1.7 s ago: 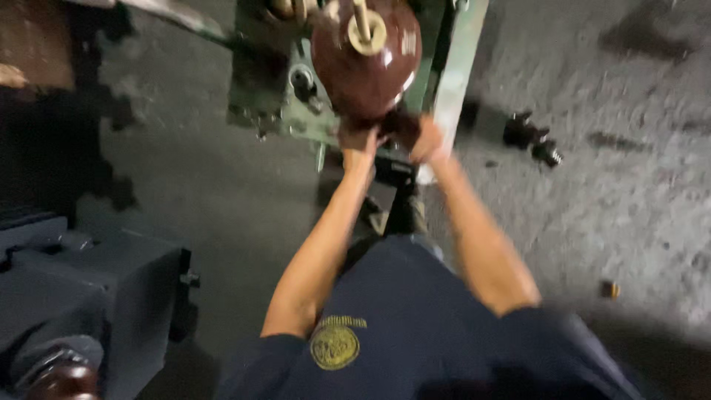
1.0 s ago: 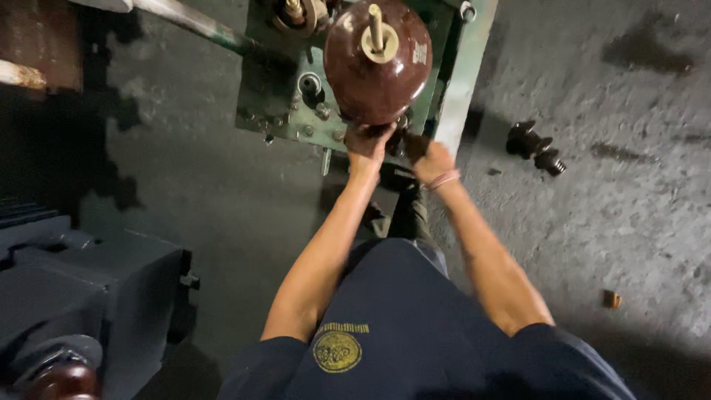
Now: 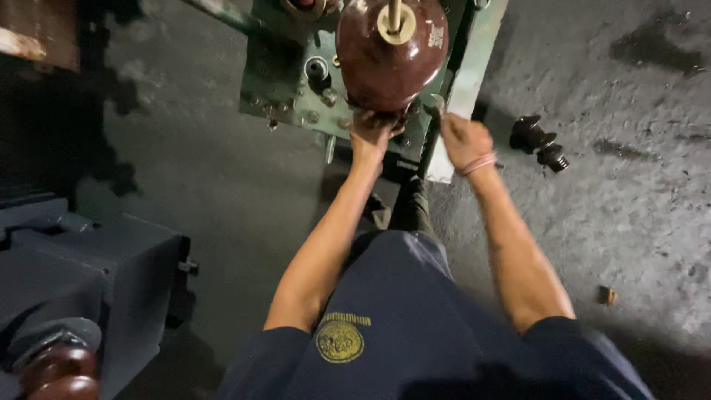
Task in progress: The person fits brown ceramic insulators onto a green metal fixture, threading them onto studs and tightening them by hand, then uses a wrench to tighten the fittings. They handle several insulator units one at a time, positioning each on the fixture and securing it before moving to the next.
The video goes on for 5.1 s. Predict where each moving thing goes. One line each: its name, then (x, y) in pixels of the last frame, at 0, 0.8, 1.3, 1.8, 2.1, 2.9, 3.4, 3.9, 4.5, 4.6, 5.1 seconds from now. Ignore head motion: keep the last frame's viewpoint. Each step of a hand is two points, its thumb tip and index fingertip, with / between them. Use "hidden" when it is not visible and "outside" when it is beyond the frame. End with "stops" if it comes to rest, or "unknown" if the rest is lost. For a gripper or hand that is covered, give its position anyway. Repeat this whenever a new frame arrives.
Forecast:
steel open-ended wrench: (458, 131) (444, 134) (448, 200) (474, 183) (475, 164) (485, 149) (446, 111) (414, 160) (443, 114) (419, 147) (441, 123)
left hand: (399, 108)/(393, 100) (405, 110)/(394, 101) (408, 110)/(388, 98) (410, 102)/(404, 98) (411, 95)/(393, 97) (404, 103)/(397, 108) (390, 100)/(393, 102) (404, 105)/(397, 103) (399, 105)/(401, 101) (402, 105)/(395, 102) (399, 113)/(395, 107)
right hand: (434, 124)/(437, 128) (432, 116)/(432, 129) (439, 181)/(440, 199) (462, 168)/(464, 183) (460, 148)/(462, 160) (463, 136)/(465, 140) (420, 106)/(424, 115) (403, 130)/(404, 122) (409, 119)/(412, 121) (401, 124)/(404, 119) (420, 115)/(415, 111)

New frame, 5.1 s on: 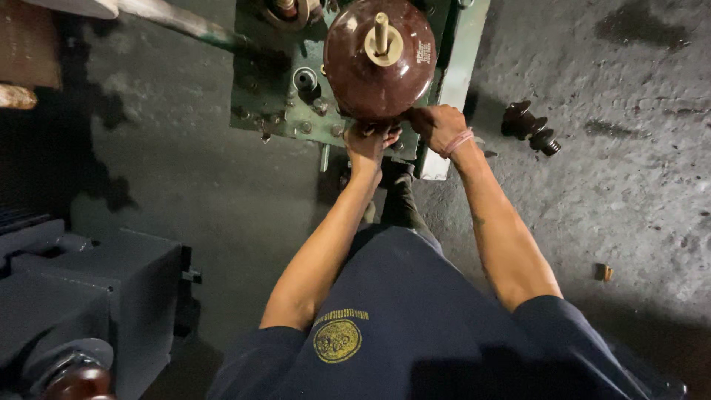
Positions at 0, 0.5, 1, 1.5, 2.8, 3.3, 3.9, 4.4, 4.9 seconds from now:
steel open-ended wrench: (433, 123) (395, 165) (399, 158) (476, 198) (508, 244) (512, 244) (507, 251) (502, 237) (501, 245)
left hand: (391, 116)/(386, 109) (398, 111)/(391, 112) (393, 111)/(388, 109) (401, 115)/(402, 98) (392, 104)/(390, 89) (384, 91)/(379, 74) (377, 78)/(372, 68) (378, 82)/(374, 72) (386, 92)/(384, 81)
right hand: (412, 117)/(407, 113) (396, 141)/(390, 120) (390, 123)/(391, 128) (472, 172)/(463, 191) (504, 221)/(493, 239) (506, 224)/(497, 239) (492, 235)/(496, 233) (490, 218)/(488, 230) (493, 223)/(488, 236)

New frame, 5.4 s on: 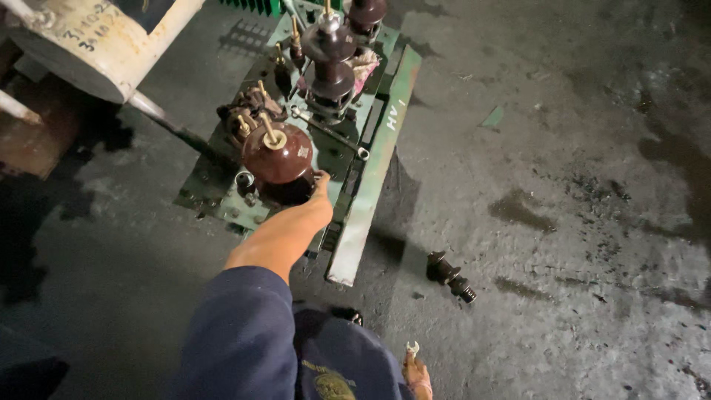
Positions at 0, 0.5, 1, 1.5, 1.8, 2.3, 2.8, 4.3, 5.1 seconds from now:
steel open-ended wrench: (413, 362) (410, 381) (416, 354) (413, 368) (415, 366) (415, 365) (415, 362) (410, 368) (406, 378)
left hand: (304, 199)/(301, 188) (306, 220)/(306, 209) (306, 215)/(304, 208) (305, 213)/(305, 205) (315, 212)/(316, 202) (299, 205)/(300, 198) (308, 199)/(308, 193) (313, 210)/(310, 203) (324, 217)/(325, 204)
right hand: (400, 334)/(400, 353) (401, 342)/(401, 360) (407, 330)/(402, 349) (404, 337)/(401, 357) (406, 339)/(400, 359) (403, 336)/(399, 355) (400, 326)/(398, 344) (400, 338)/(397, 354) (393, 352)/(393, 367)

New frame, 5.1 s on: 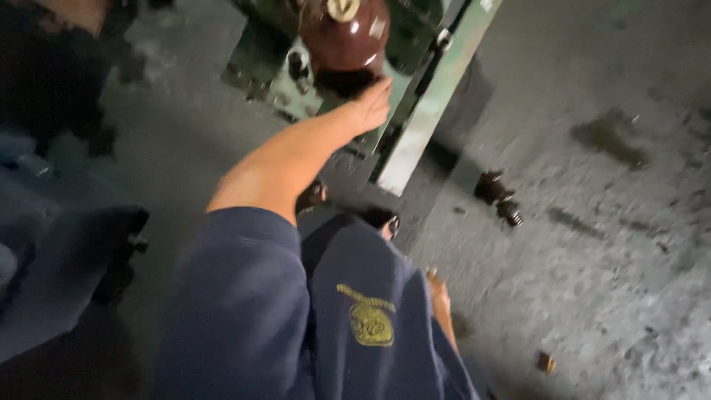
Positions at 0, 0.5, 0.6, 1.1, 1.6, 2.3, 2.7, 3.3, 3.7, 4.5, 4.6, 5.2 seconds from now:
steel open-ended wrench: (435, 287) (410, 238) (404, 221) (384, 177) (402, 137) (393, 141) (389, 153) (393, 140) (399, 137) (383, 154) (400, 141) (361, 159)
left hand: (381, 117)/(386, 101) (351, 123)/(345, 102) (361, 117)/(354, 97) (369, 116)/(361, 94) (356, 104)/(353, 118) (349, 113)/(348, 117) (351, 115)/(346, 119) (353, 117)/(353, 120) (353, 116)/(352, 124) (358, 115)/(349, 115) stops
right hand: (429, 263)/(425, 275) (408, 216)/(402, 235) (402, 199)/(399, 217) (382, 159)/(382, 165) (378, 113)/(389, 120) (372, 122)/(380, 129) (370, 137)/(370, 133) (371, 129)/(372, 130) (377, 132)/(373, 127) (372, 136)/(372, 129) (375, 138)/(375, 133) (364, 135)/(367, 130)

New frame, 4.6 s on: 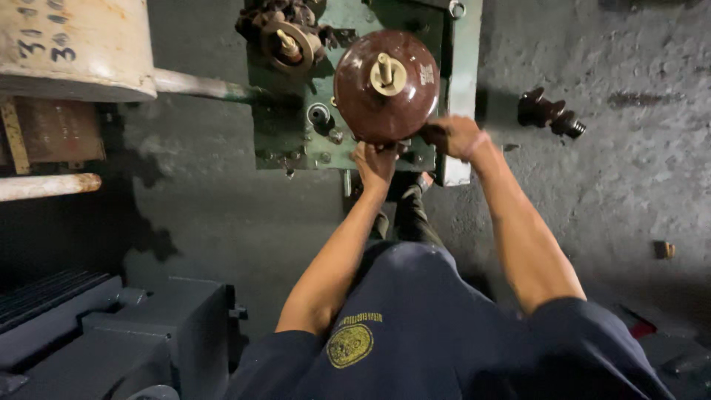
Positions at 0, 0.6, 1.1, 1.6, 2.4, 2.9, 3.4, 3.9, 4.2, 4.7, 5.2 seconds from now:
steel open-ended wrench: (447, 133) (417, 170) (446, 132) (448, 134) (441, 155) (455, 139) (465, 125) (466, 121) (441, 157) stops
left hand: (397, 133)/(390, 136) (397, 133)/(386, 137) (396, 136)/(395, 143) (397, 136)/(393, 143) (412, 122)/(400, 132) (416, 119)/(407, 123) (418, 118)/(402, 120) (420, 112)/(404, 120) (417, 112)/(404, 120) (416, 108)/(401, 116) (415, 117)/(392, 119)
right hand: (421, 143)/(416, 136) (410, 147)/(408, 138) (425, 135)/(423, 135) (424, 145)/(421, 141) (423, 144)/(413, 131) (428, 133)/(422, 124) (437, 124)/(431, 115) (439, 122)/(432, 118) (423, 137)/(418, 129) (414, 142)/(411, 130) (417, 139)/(414, 119)

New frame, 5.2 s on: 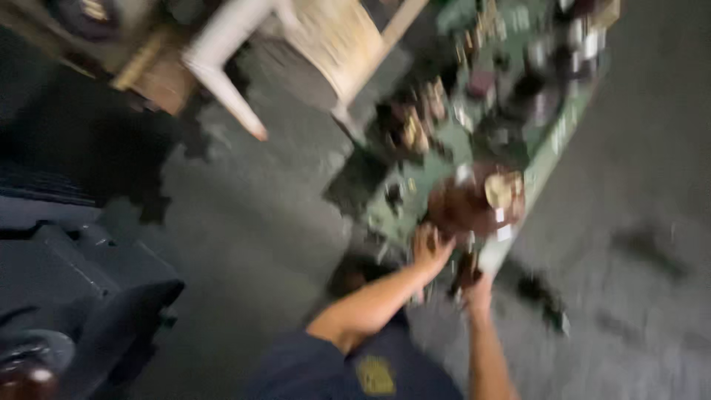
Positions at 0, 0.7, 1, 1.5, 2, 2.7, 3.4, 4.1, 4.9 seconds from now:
steel open-ended wrench: (469, 273) (480, 274) (449, 279) (489, 261) (495, 258) (490, 272) (492, 251) (492, 256) (496, 260)
left hand: (460, 234)/(439, 225) (447, 236)/(433, 232) (447, 237)/(435, 234) (445, 241)/(439, 241) (444, 241)/(439, 244) (448, 240)/(441, 238) (453, 227)/(446, 233) (456, 227)/(439, 221) (446, 240)/(438, 238)
right hand: (455, 251)/(459, 235) (456, 256)/(455, 250) (453, 254)/(453, 254) (460, 248)/(458, 245) (464, 252)/(464, 253) (466, 259)/(465, 253) (463, 231)/(471, 238) (465, 245)/(468, 251) (468, 251)/(469, 249)

